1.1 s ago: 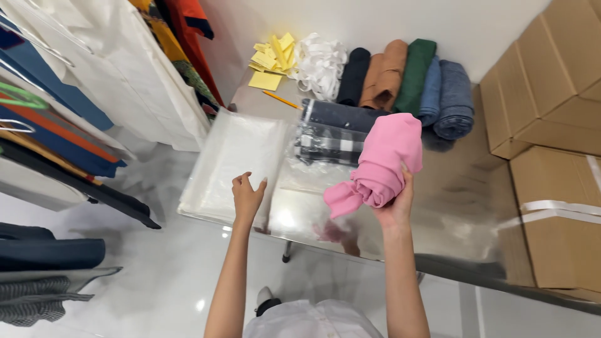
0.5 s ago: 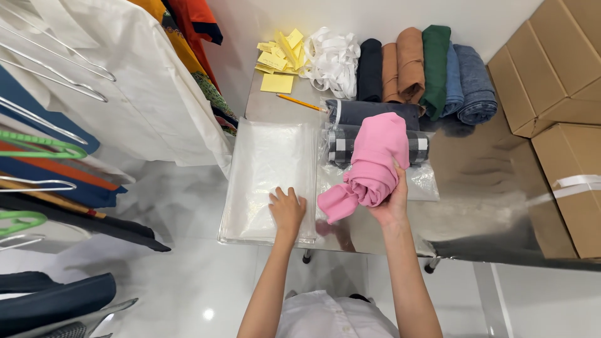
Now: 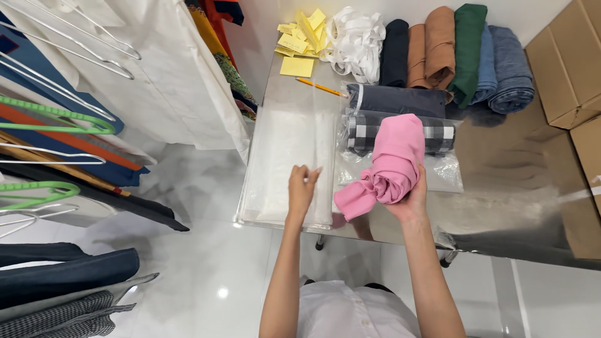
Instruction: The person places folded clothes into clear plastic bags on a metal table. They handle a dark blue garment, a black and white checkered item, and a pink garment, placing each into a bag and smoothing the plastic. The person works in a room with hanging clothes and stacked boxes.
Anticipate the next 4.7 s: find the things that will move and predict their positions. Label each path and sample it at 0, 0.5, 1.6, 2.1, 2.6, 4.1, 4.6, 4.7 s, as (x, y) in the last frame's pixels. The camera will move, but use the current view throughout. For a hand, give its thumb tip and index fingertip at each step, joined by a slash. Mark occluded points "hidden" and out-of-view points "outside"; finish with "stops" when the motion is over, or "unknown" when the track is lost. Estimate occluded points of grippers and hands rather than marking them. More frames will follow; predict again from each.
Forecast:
rolled pink garment: (394, 161) (531, 183) (588, 231) (587, 237) (579, 234) (510, 215) (535, 175) (546, 175)
clear plastic bag: (293, 161) (413, 167) (419, 184) (407, 181) (404, 184) (460, 211) (590, 190) outside
left hand: (319, 169)/(311, 178) (461, 189)/(453, 199) (500, 242)/(483, 231) (477, 228)/(470, 228) (475, 217)/(477, 212) (525, 220)/(541, 193) outside outside
right hand: (412, 157)/(394, 160) (545, 174)/(511, 174) (581, 218)/(578, 217) (570, 228)/(570, 219) (574, 219)/(566, 219) (494, 211)/(487, 192) (551, 157)/(531, 158) (562, 157)/(539, 161)

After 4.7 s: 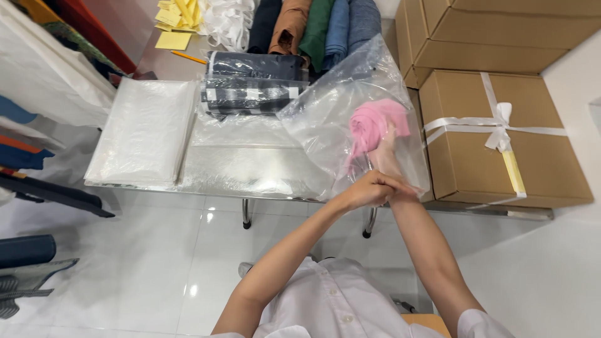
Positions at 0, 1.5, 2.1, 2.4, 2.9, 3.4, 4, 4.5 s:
rolled pink garment: (376, 125) (387, 126) (341, 127) (335, 106) (338, 107) (338, 107) (338, 107) (364, 146)
clear plastic bag: (357, 122) (362, 141) (349, 146) (345, 148) (352, 149) (350, 161) (351, 162) (359, 164)
left hand: (391, 193)/(409, 194) (339, 177)/(342, 185) (319, 184)/(318, 194) (313, 181)/(312, 194) (321, 188)/(321, 190) (302, 177)/(304, 182) (304, 168)/(306, 175) (304, 136)/(303, 138)
right hand: (389, 107)/(384, 116) (400, 123)/(382, 111) (352, 118)/(350, 125) (335, 100)/(340, 103) (360, 164)/(366, 157) (410, 167)/(419, 160) (404, 177)/(401, 186) (439, 148)/(439, 149)

